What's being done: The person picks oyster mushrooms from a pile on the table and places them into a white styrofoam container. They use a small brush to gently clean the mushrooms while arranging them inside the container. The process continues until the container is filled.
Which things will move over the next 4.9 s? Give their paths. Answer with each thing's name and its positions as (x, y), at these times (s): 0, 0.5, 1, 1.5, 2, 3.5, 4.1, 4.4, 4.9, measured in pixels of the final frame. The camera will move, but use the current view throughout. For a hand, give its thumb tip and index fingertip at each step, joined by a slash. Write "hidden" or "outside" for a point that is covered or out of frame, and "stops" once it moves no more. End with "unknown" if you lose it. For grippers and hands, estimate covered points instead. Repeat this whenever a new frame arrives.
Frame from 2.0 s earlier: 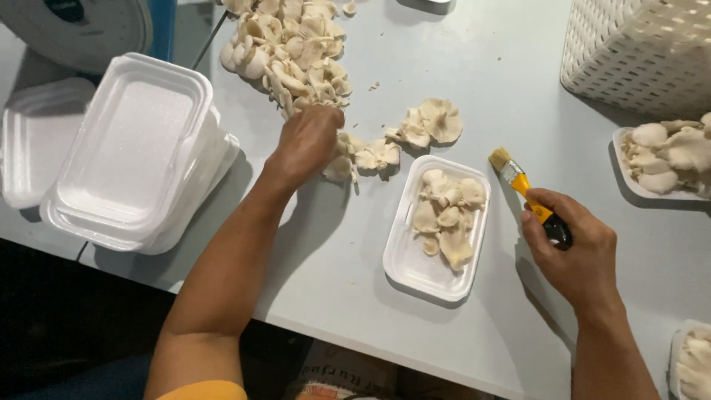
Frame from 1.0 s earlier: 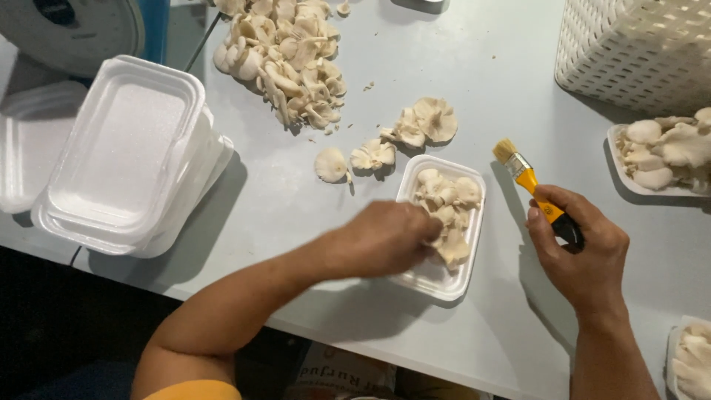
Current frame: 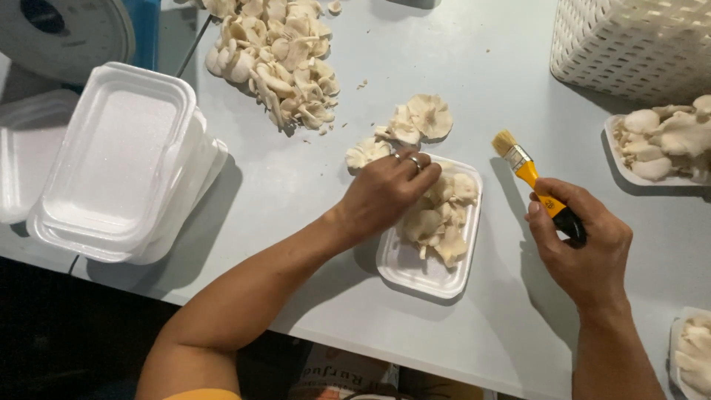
round-capped oyster mushroom: (433, 172) (447, 177) stops
tiny oyster mushroom: hidden hidden hidden (356, 128) (338, 120) (413, 175) (424, 190) (422, 189) (418, 187)
left hand: (422, 168)/(429, 174) (427, 184)/(452, 163) (302, 101)/(314, 105) (370, 126)/(379, 120) (403, 201)/(405, 214) (410, 174)/(408, 177) (428, 198)/(412, 197) (425, 193)/(415, 203) (419, 168)/(412, 184)

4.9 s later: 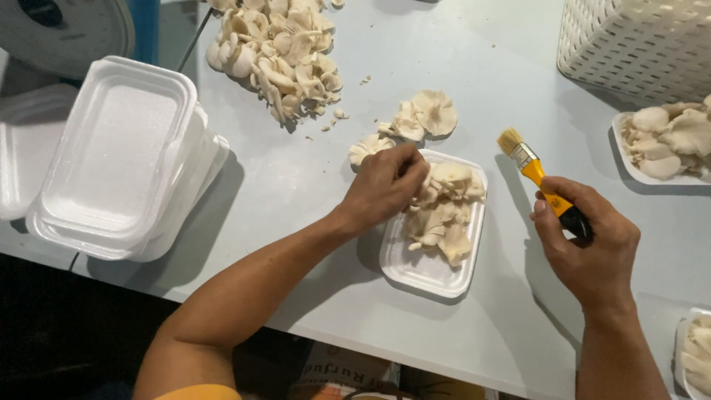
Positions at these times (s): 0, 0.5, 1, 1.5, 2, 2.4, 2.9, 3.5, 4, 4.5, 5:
yellow and black brush: (543, 183) (546, 184) (544, 183) (547, 184) (545, 198) (529, 210) (547, 199) (551, 196) stops
small oyster mushroom cluster: (370, 149) (370, 149) (381, 147) (438, 167) (442, 179) stops
branched oyster mushroom sprig: hidden hidden hidden hidden hidden hidden hidden (307, 77) (337, 94) (341, 101) (428, 126)
left hand: (425, 164)/(418, 180) (292, 105)/(311, 122) (370, 157)/(357, 164) (429, 176)/(429, 171) (453, 186)/(456, 137) (474, 216)/(476, 159) (393, 120)/(387, 92) (323, 91)/(315, 74) (334, 78)/(335, 75) (358, 108)/(341, 85) (417, 161)/(423, 96)
right hand: (542, 202)/(548, 184) (545, 200)/(550, 183) (542, 202)/(547, 182) (543, 201)/(549, 180) (548, 211)/(548, 198) (531, 222)/(529, 210) (551, 211)/(552, 197) (553, 208)/(555, 193) stops

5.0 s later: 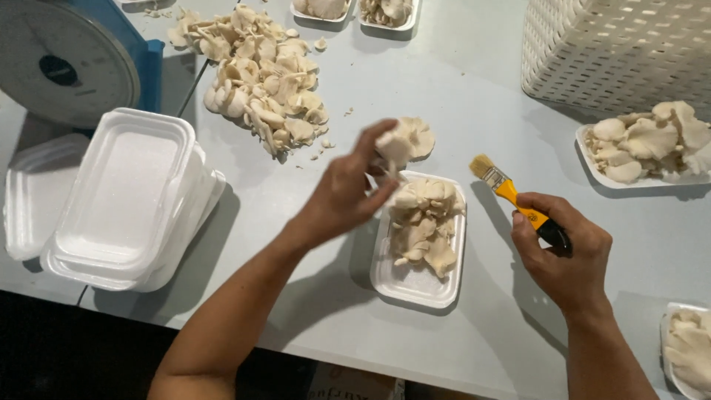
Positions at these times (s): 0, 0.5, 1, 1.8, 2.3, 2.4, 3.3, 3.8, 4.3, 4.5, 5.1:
yellow and black brush: (519, 202) (522, 201) (530, 205) (541, 244) (551, 240) (549, 239) (533, 244) (562, 221) (559, 219) (562, 220) (555, 220)
branched oyster mushroom sprig: (392, 150) (467, 229) (461, 225) (462, 223) (438, 226) stops
small pale oyster mushroom: hidden hidden hidden hidden hidden hidden hidden (300, 126) (326, 137) (382, 198) (406, 215)
left hand: (394, 181)/(393, 124) (452, 235)/(451, 241) (431, 232)/(447, 228) (440, 241)/(447, 235) (452, 246)/(452, 214) (445, 245)/(456, 235) (436, 230)/(443, 229) (304, 137)/(314, 117) (322, 130)/(332, 132) (383, 189)/(385, 189) (405, 211)/(402, 205)
right hand: (520, 215)/(522, 200) (523, 214)/(524, 199) (532, 216)/(535, 202) (553, 234)/(541, 237) (559, 228)/(550, 235) (557, 228)/(546, 235) (541, 234)/(530, 236) (579, 213)/(568, 215) (574, 213)/(564, 212) stops

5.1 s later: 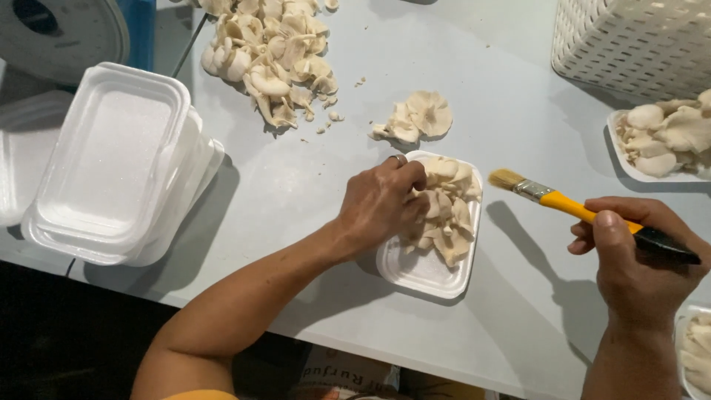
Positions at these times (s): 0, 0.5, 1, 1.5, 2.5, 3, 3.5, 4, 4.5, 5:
yellow and black brush: (587, 213) (590, 210) (593, 211) (596, 210) (595, 209) (594, 209) (596, 210) (591, 209) (555, 226) (591, 222)
small pale oyster mushroom: hidden (284, 100) (348, 103) (447, 209) (426, 202) (426, 202) (426, 202) hidden hidden hidden
small pale oyster mushroom: hidden hidden hidden hidden hidden (289, 106) (423, 172) (436, 195) (431, 198) (425, 201)
left hand: (418, 194)/(416, 187) (297, 104)/(304, 98) (345, 107)/(345, 92) (444, 209)/(440, 207) (353, 134)/(352, 137) (301, 109)/(292, 101) (411, 173)/(412, 167) (452, 203)/(448, 205) (443, 204)/(445, 208) (314, 86)/(327, 67)
right hand: (608, 207)/(595, 205) (610, 203)/(597, 203) (610, 202)/(598, 203) (616, 203)/(601, 203) (614, 203)/(601, 202) (611, 201)/(598, 200) (611, 202)/(602, 202) (605, 204)/(598, 202) (569, 218)/(555, 217) (619, 216)/(597, 215)

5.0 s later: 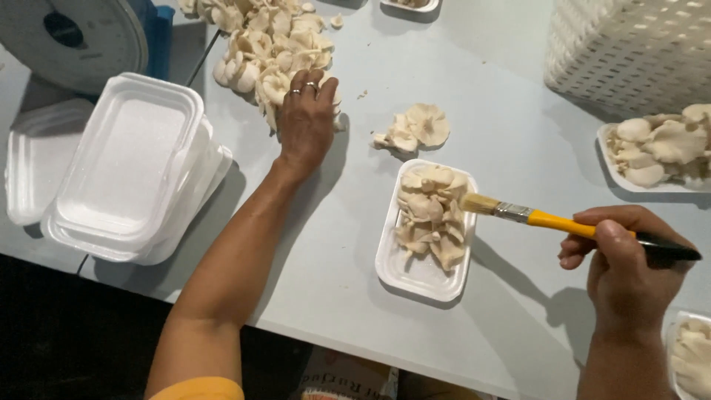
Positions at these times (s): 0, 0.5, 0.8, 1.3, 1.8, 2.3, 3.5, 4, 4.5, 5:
yellow and black brush: (575, 228) (573, 223) (574, 220) (548, 218) (529, 205) (569, 194) (561, 195) (536, 195) (534, 185) (565, 179)
small white cupped oyster mushroom: hidden (321, 85) (387, 117) (432, 162) (426, 151) (434, 206) (432, 271) stops
thick-stemmed oyster mushroom cluster: (400, 136) (400, 136) (400, 136) (400, 136) (400, 136) (400, 136) (397, 138) (396, 139) (426, 139) (442, 153)
left hand: (317, 100)/(330, 83) (321, 82)/(326, 75) (379, 129)/(390, 114) (418, 164)/(423, 156) (417, 163)/(428, 147) (434, 197)/(437, 194) (373, 142)/(381, 123) (378, 140)/(390, 114) (404, 143)/(412, 131) (420, 155)/(422, 152)
right hand: (601, 222)/(582, 221) (602, 219)/(580, 220) (602, 219)/(581, 215) (580, 233)/(564, 214) (557, 234)/(549, 207) (587, 207)/(584, 190) (579, 208)/(576, 190) (555, 209)/(550, 191) (553, 208)/(551, 185) (585, 195)/(580, 179)

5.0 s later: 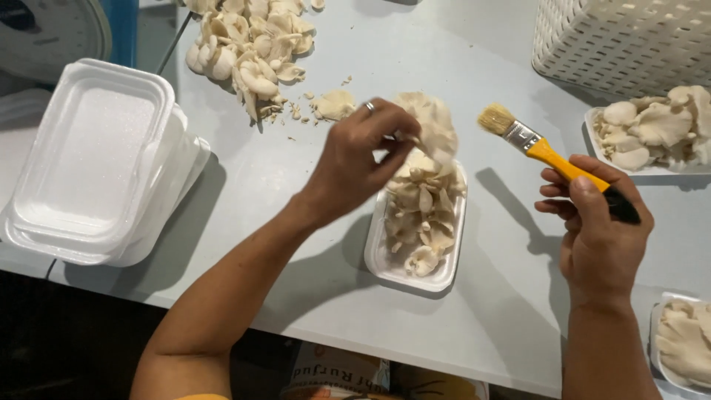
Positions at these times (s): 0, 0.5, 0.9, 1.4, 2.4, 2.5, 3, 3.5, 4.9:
yellow and black brush: (558, 162) (554, 166) (585, 198) (534, 205) (575, 196) (578, 196) (582, 195) (580, 195) (584, 190)
flat cream oyster mushroom: (333, 106) (333, 106) (333, 106) (333, 106) (338, 94) (325, 100) (435, 258) (438, 240) hidden
thick-stemmed oyster mushroom cluster: (433, 136) (444, 179) (437, 180) stops
left hand: (409, 139)/(411, 136) (414, 195)/(423, 206) (450, 187)/(457, 151) (439, 190)/(433, 184) (346, 118)/(351, 120) (343, 121)/(344, 117) (432, 255)/(427, 260) (419, 237)/(444, 226) (380, 158)/(385, 146)
right hand: (577, 178)/(573, 161) (576, 182)/(571, 163) (615, 206)/(598, 193) (554, 204)/(539, 198) (607, 206)/(587, 190) (610, 206)/(592, 189) (613, 205)/(596, 188) (612, 204)/(593, 188) (613, 199)/(598, 185)

